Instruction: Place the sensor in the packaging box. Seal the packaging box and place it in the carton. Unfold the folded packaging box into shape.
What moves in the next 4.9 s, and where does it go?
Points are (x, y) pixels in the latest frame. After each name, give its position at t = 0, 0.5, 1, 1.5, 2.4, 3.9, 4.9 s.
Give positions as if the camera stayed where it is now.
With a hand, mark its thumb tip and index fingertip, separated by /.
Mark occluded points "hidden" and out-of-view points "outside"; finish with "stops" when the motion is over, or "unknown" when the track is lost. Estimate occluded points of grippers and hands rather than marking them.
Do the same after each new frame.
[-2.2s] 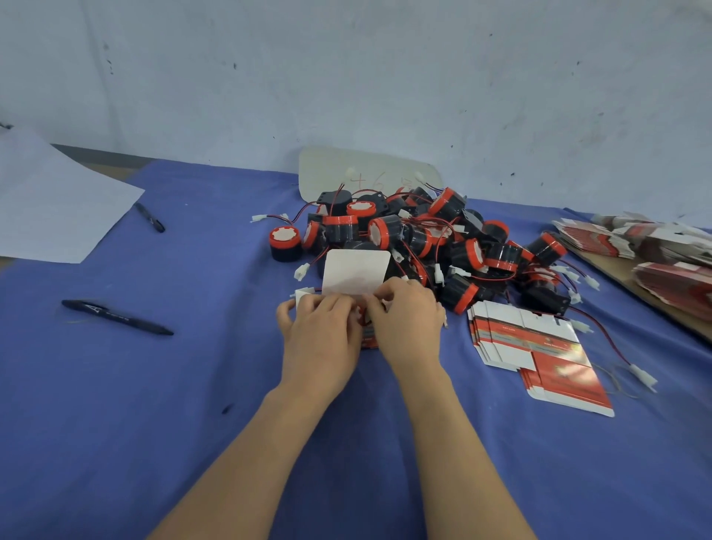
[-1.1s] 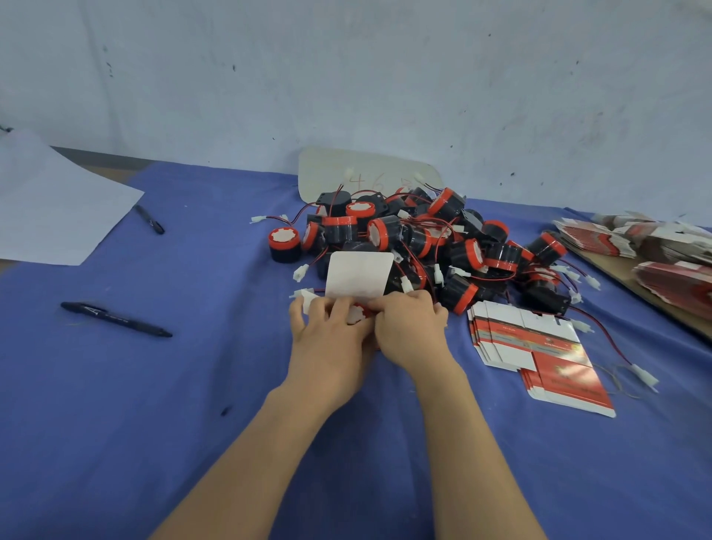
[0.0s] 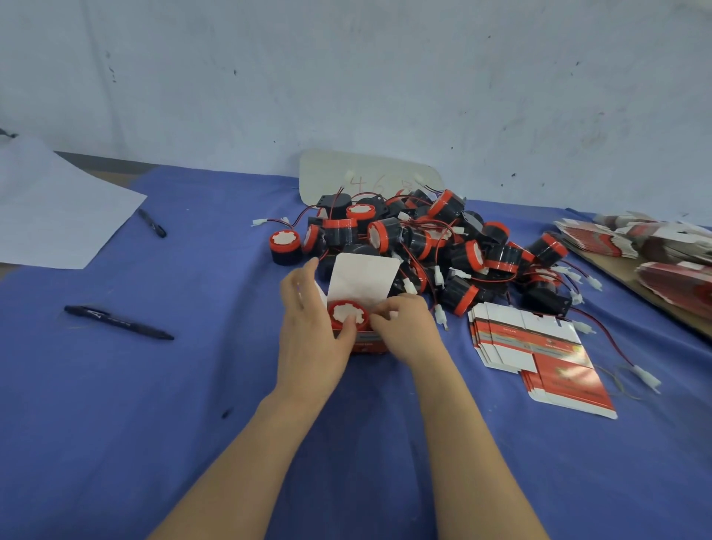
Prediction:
red and white packaging box: (363, 332) (352, 324) (351, 321) (356, 321) (357, 324) hidden hidden
red and white packaging box: (541, 353) (541, 353) (541, 353) (541, 353) (541, 353) (541, 353) (532, 332)
left hand: (354, 312)/(315, 256) (330, 308)/(343, 290) (330, 307)/(336, 301) (360, 331)/(356, 298) (338, 310)/(336, 283) outside (522, 333)/(485, 297)
right hand: (374, 316)/(367, 319) (369, 293)/(378, 288) (356, 307)/(372, 266) (362, 330)/(366, 291) (369, 306)/(361, 300) outside (557, 331)/(581, 313)

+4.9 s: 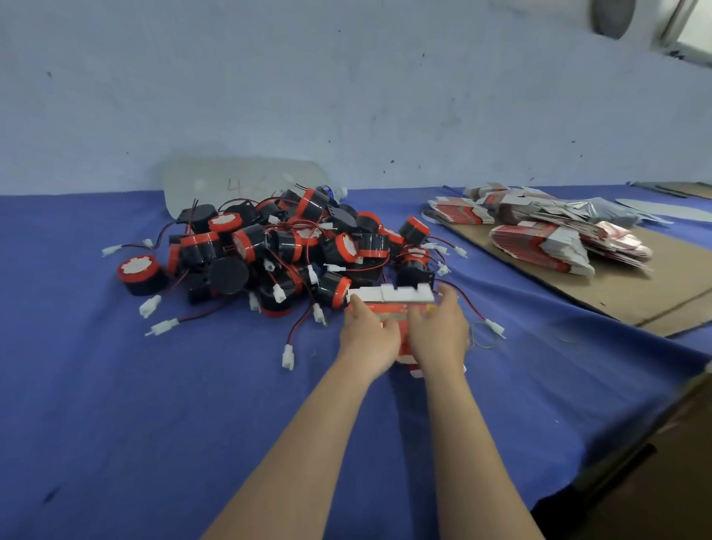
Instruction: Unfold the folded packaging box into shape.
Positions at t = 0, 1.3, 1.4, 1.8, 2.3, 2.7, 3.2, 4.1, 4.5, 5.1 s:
red and white packaging box: (398, 312) (369, 249) (319, 248) (155, 297) (201, 305) (207, 323) (208, 320) (191, 328) (197, 327) (209, 318)
left hand: (386, 316)/(354, 288) (351, 231)/(323, 227) (295, 220)/(264, 219) (121, 277)/(107, 295) (161, 297)/(175, 275) (168, 308)/(183, 291) (188, 304)/(180, 281) (170, 320)/(178, 289) (146, 301)/(165, 275) (168, 302)/(165, 269)
right hand: (417, 306)/(435, 285) (411, 249)/(407, 235) (347, 246)/(384, 217) (214, 281)/(195, 275) (220, 286)/(219, 271) (237, 328)/(231, 270) (230, 319)/(222, 273) (191, 318)/(184, 306) (209, 325)/(202, 294) (215, 307)/(220, 298)

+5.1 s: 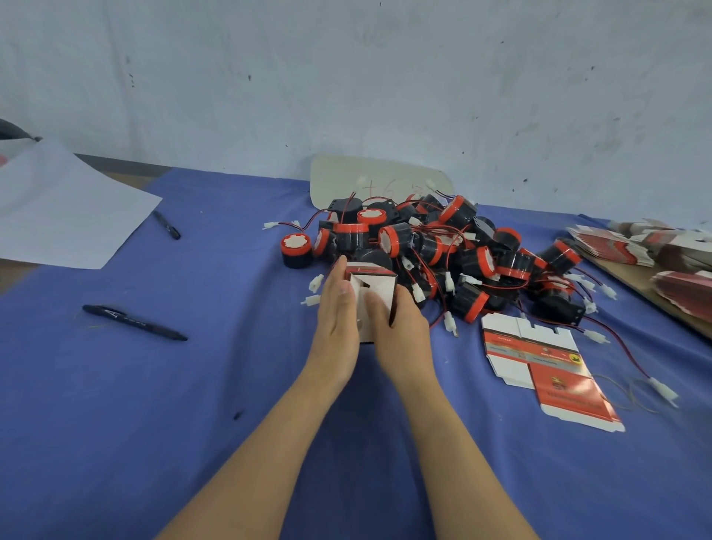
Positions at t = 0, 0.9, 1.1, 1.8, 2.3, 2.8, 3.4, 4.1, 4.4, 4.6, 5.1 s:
red and white packaging box: (368, 301) (363, 294) (377, 302) (379, 311) (363, 319) (351, 327) (354, 324) (354, 321) (352, 319) (354, 314) (360, 306)
left hand: (341, 278)/(340, 248) (324, 270)/(347, 259) (348, 269)/(342, 256) (363, 297)/(367, 304) (336, 320)/(343, 275) (311, 300)/(338, 290) (359, 318)/(350, 293) (337, 310)/(322, 279) (329, 309)/(336, 294) (353, 310)/(329, 274) (338, 288)/(357, 279)
right hand: (370, 292)/(371, 284) (353, 306)/(344, 292) (363, 330)/(344, 315) (409, 292)/(408, 275) (378, 320)/(392, 263) (359, 325)/(355, 303) (366, 325)/(362, 297) (376, 312)/(378, 295) (376, 312)/(362, 300) (357, 317)/(374, 287) (349, 322)/(383, 267)

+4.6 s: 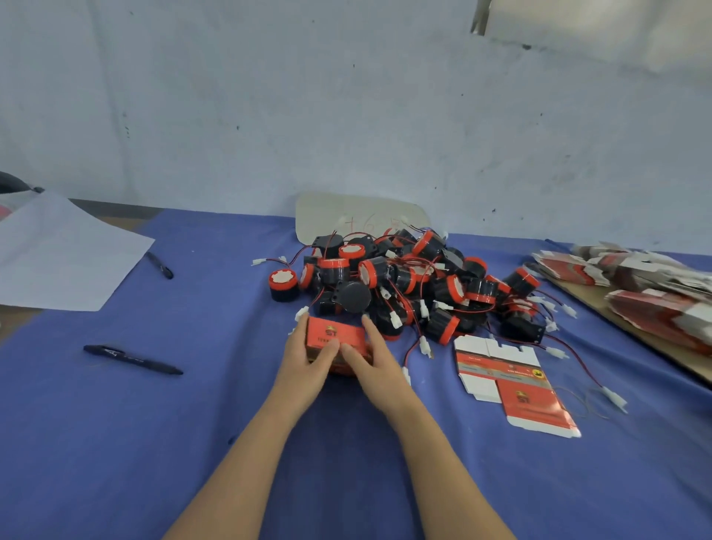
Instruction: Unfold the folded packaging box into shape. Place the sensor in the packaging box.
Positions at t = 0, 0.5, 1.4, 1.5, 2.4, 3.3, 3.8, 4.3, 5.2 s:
red and white packaging box: (337, 343) (342, 335) (328, 349) (327, 349) (364, 361) (300, 337) (301, 334) (306, 339) (329, 362)
black and red wired sensor: (354, 296) (354, 296) (354, 296) (354, 296) hidden (347, 297) (342, 299) (348, 324) (321, 308)
left hand: (336, 339)/(313, 307) (322, 320)/(338, 311) (331, 319)/(315, 304) (330, 318)/(316, 305) (365, 349)/(361, 327) (263, 320)/(261, 320) (274, 323)/(265, 318) (284, 333)/(273, 319) (307, 328)/(314, 334)
right hand: (340, 345)/(355, 317) (333, 351)/(362, 298) (342, 357)/(349, 298) (345, 355)/(349, 297) (390, 333)/(383, 339) (349, 316)/(349, 278) (342, 306)/(355, 274) (337, 319)/(357, 329) (319, 317)/(327, 284)

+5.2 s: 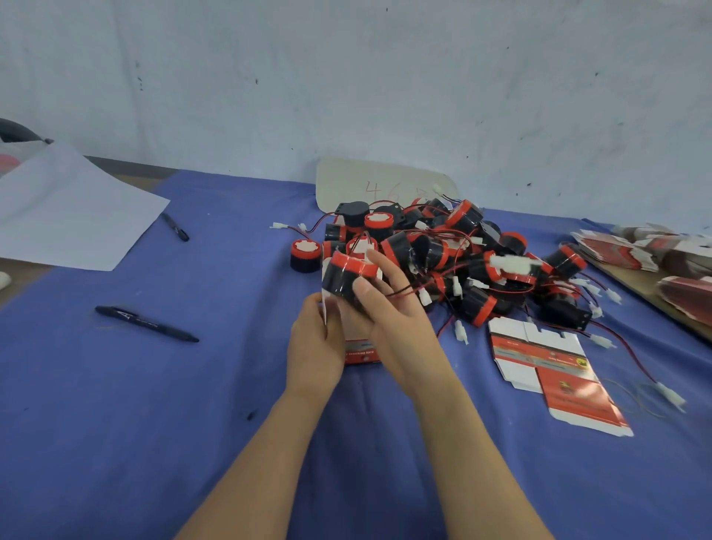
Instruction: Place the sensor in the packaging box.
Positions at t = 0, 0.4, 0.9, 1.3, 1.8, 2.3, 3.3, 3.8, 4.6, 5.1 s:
red and white packaging box: (355, 337) (363, 331) (366, 327) (366, 341) (369, 342) (369, 336) stops
black and red wired sensor: (350, 278) (383, 285) (416, 290) (359, 313) (360, 322) stops
left hand: (331, 300)/(338, 306) (334, 302)/(345, 302) (316, 315)/(329, 302) (327, 294)/(336, 296) (344, 311)/(335, 295) (362, 320)/(335, 290) (364, 319)/(337, 288) (365, 318)/(338, 288) (365, 321)/(336, 287) (364, 320)/(320, 281)
right hand: (349, 289)/(358, 252) (378, 277)/(392, 264) (428, 275)/(414, 283) (390, 301)/(368, 298) (370, 293)/(381, 311) (381, 299)/(381, 307) (396, 304)/(381, 297) (380, 309)/(385, 319) (395, 312)/(387, 303) (392, 323)/(393, 338)

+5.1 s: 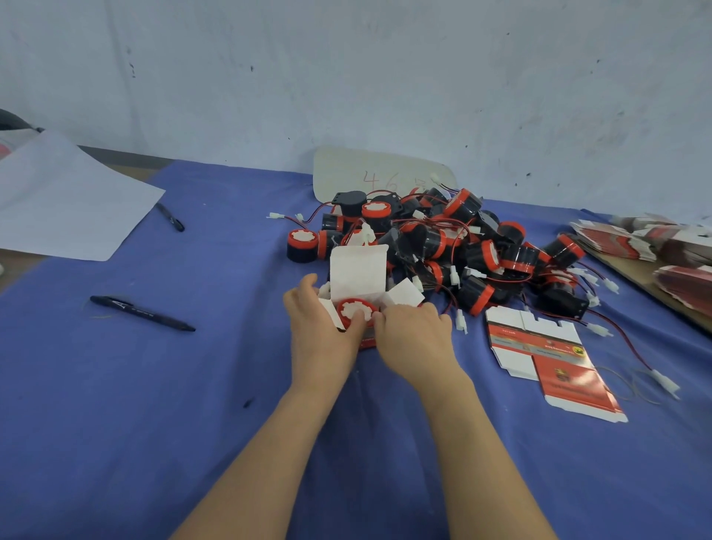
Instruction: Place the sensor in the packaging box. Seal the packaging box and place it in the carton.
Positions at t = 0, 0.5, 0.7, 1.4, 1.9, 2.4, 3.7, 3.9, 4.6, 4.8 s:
red and white packaging box: (363, 321) (369, 319) (369, 316) (361, 316) (375, 318) (373, 319) outside hidden hidden hidden
left hand: (361, 309)/(316, 270) (359, 302)/(333, 251) (353, 291)/(340, 255) (348, 306)/(353, 286) (374, 318)/(369, 301) (365, 315)/(377, 293) outside unknown
right hand: (389, 312)/(390, 327) (387, 300)/(390, 322) (384, 294)/(392, 314) (378, 303)/(374, 295) (391, 323)/(384, 297) (386, 311)/(379, 299) outside unknown

